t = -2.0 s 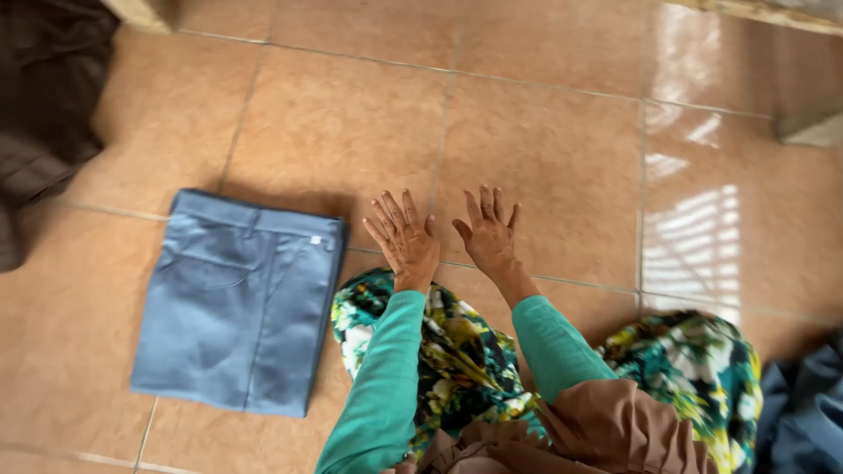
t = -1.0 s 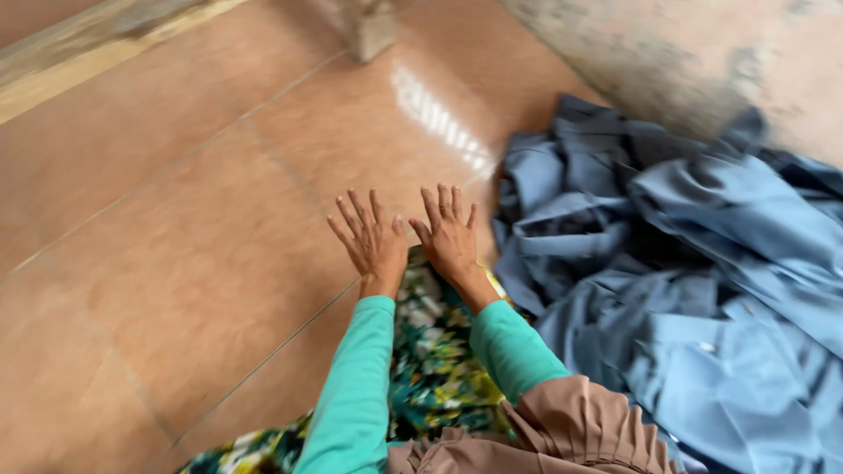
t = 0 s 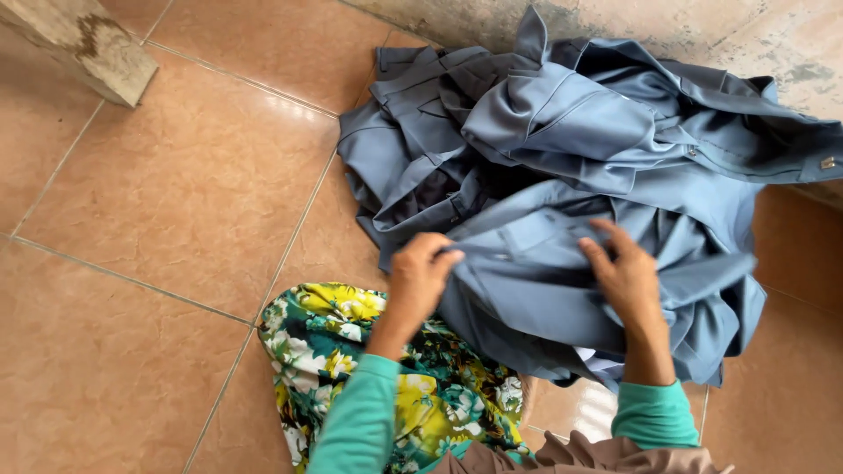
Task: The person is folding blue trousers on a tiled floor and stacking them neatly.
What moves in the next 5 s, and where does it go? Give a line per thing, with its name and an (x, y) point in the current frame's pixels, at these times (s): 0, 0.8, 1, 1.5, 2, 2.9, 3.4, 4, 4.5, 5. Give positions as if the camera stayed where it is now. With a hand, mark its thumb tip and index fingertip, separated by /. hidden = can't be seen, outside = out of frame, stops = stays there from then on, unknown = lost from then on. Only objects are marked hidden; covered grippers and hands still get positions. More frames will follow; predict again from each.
blue trousers with red waistband label: (573, 270) (527, 252) (518, 261) (494, 260) (444, 278) (417, 253) (353, 224) (210, 319) (156, 398) (129, 447)
left hand: (461, 253)/(454, 249) (320, 266)/(318, 259) (336, 299)/(330, 286) (257, 274)/(265, 274) (226, 313)/(235, 321) (176, 263)/(201, 267) (89, 350)/(126, 352) outside outside/(135, 473) outside
right hand: (583, 240)/(592, 220) (379, 269)/(360, 248) (420, 222)/(413, 210) (452, 181)/(438, 158) (274, 358)/(275, 333) (355, 283)/(359, 284) (295, 250)/(299, 246) (140, 433)/(143, 434) outside (183, 434)/(178, 443)

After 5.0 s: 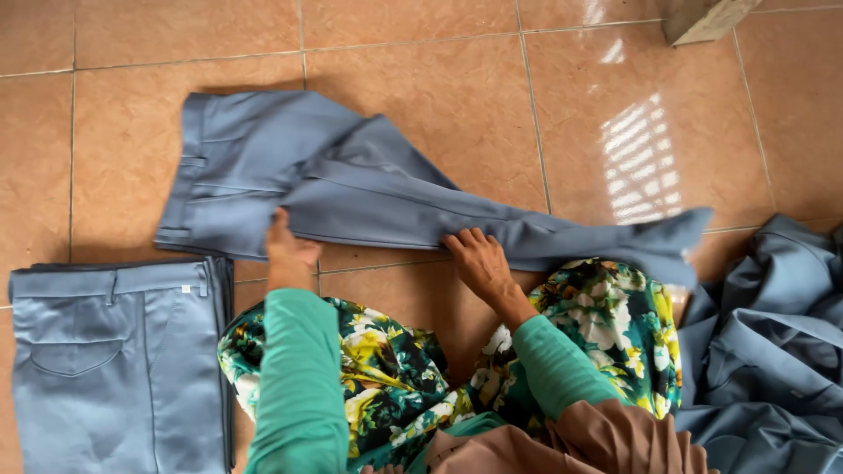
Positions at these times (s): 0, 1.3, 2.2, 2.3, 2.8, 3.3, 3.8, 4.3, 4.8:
blue trousers with red waistband label: (402, 204) (351, 202) (348, 112) (351, 126) (348, 192) (362, 177) (347, 189) stops
left hand: (272, 216)/(289, 218) (355, 244)/(393, 231) (173, 123)/(192, 155) (201, 169)/(220, 194) (407, 250)/(419, 286) (354, 204)/(369, 203) (344, 230)/(349, 231) (353, 225)/(342, 238) (348, 232)/(336, 248)
right hand: (459, 247)/(451, 247) (446, 257)/(446, 253) (580, 127)/(575, 128) (574, 160)/(567, 162) (589, 224)/(579, 209) (607, 142)/(602, 101) (592, 201)/(582, 174) (589, 196)/(607, 168) (580, 222)/(590, 194)

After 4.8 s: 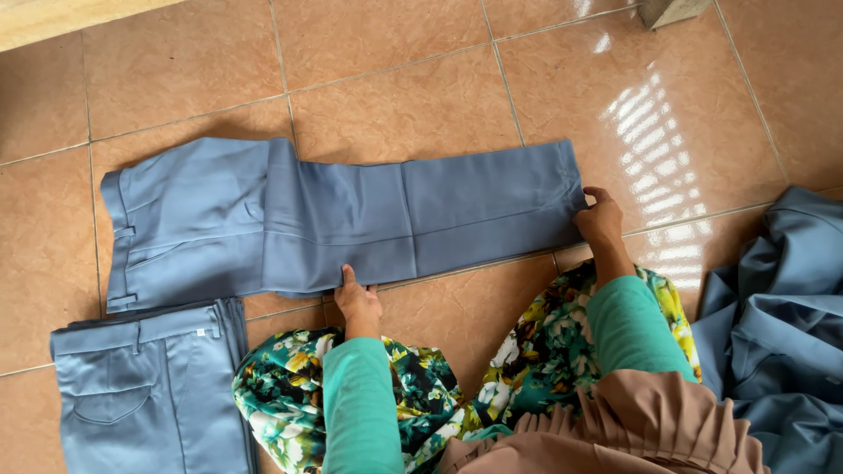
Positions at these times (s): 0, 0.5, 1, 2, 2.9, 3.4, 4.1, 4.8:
blue trousers with red waistband label: (342, 221) (350, 222) (354, 214) (357, 216) (455, 201) (390, 215) (380, 211) (379, 213)
left hand: (347, 261)/(339, 276) (451, 219)/(447, 197) (400, 189)/(383, 165) (412, 225)/(406, 205) (562, 230)/(558, 213) (375, 216)/(377, 229) (447, 206)/(434, 181) (416, 204)/(403, 181)
right hand: (579, 221)/(586, 191) (455, 210)/(452, 188) (518, 170)/(532, 144) (568, 200)/(592, 195) (627, 107)/(634, 91) (404, 217)/(417, 188) (465, 198)/(469, 170) (548, 178)/(566, 158)

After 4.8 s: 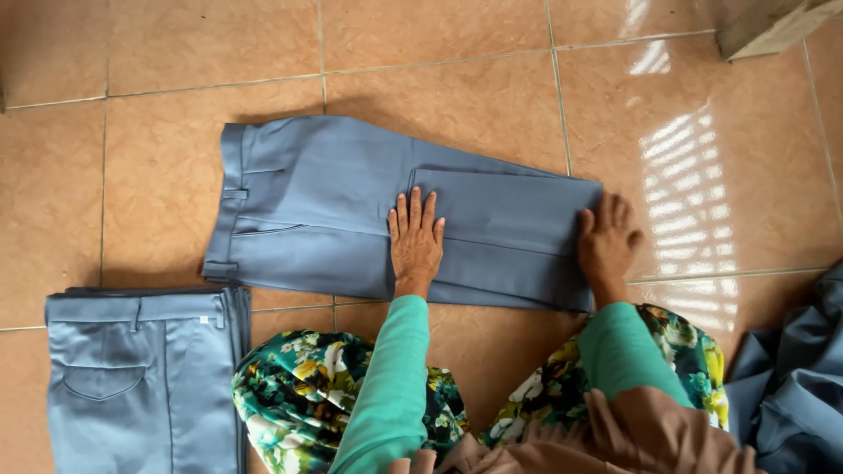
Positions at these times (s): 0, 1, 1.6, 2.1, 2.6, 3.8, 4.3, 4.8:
blue trousers with red waistband label: (402, 221) (497, 261) (462, 256) (445, 263) (436, 257) (436, 258) (440, 268) (410, 270)
left hand: (442, 218)/(432, 192) (543, 289)/(554, 293) (390, 258)/(371, 253) (372, 289)/(340, 253) (397, 261)/(378, 238) (370, 275)/(324, 276) (386, 303)/(370, 301) (408, 244)/(376, 194)
right hand: (585, 210)/(606, 192) (603, 234)/(612, 214) (504, 261)/(522, 236) (504, 277)/(516, 247) (501, 237)/(515, 211) (458, 319)/(459, 277) (480, 349)/(479, 285) (478, 318)/(478, 295)

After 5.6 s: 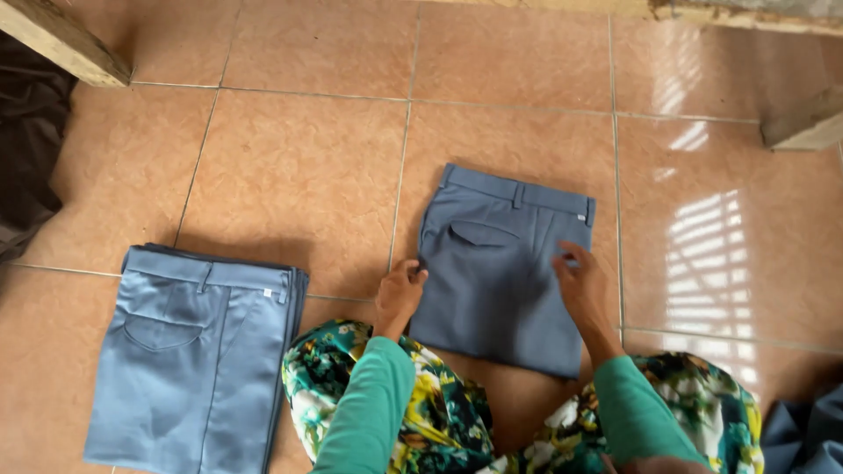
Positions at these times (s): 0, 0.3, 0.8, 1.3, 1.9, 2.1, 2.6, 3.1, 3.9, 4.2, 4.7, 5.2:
blue trousers with red waistband label: (501, 270) (501, 265) (494, 259) (493, 251) (501, 257) (501, 257) (499, 267) (504, 276) (163, 343) (211, 355) (208, 354) (202, 363)
left hand: (424, 270)/(416, 264) (432, 265)/(422, 261) (430, 265)/(424, 266) (468, 243)/(460, 215) (478, 256)/(463, 225) (485, 274)/(482, 245) (494, 337)/(502, 354) (491, 336)/(468, 311) (142, 442)/(83, 442) (206, 437)/(165, 440) (225, 455)/(186, 465) (246, 337)/(199, 330)
right hand: (555, 259)/(563, 244) (467, 171)/(480, 155) (470, 153)/(489, 157) (508, 184)/(518, 168) (541, 273)/(563, 248) (523, 293)/(538, 266) (552, 326)/(593, 305) (573, 281)/(557, 285) (243, 267)/(270, 232) (279, 304)/(302, 265) (277, 308)/(291, 275) (272, 295)/(264, 257)

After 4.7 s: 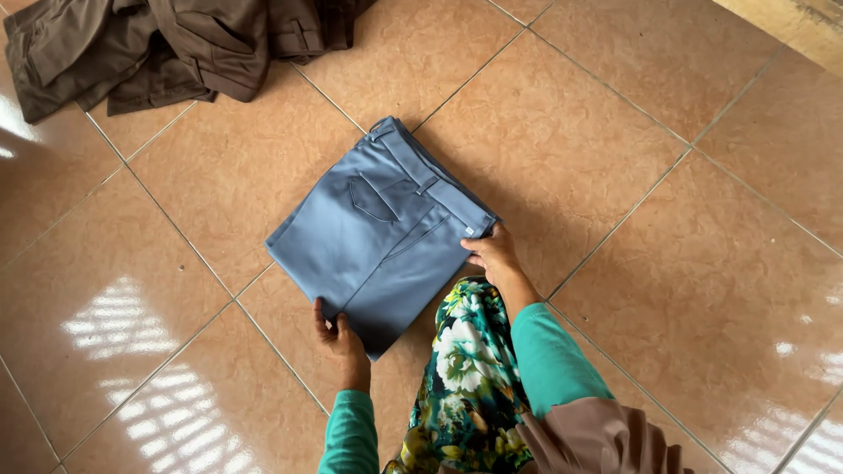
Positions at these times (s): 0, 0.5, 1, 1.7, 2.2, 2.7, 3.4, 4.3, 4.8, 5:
left hand: (342, 316)/(316, 302) (433, 246)/(411, 217) (496, 240)/(470, 210) (624, 310)/(614, 271) outside/(831, 442) outside outside outside outside outside
right hand: (458, 240)/(480, 221) (470, 229)/(489, 196) (509, 237)/(533, 207) (630, 313)/(671, 298) outside outside outside outside outside outside

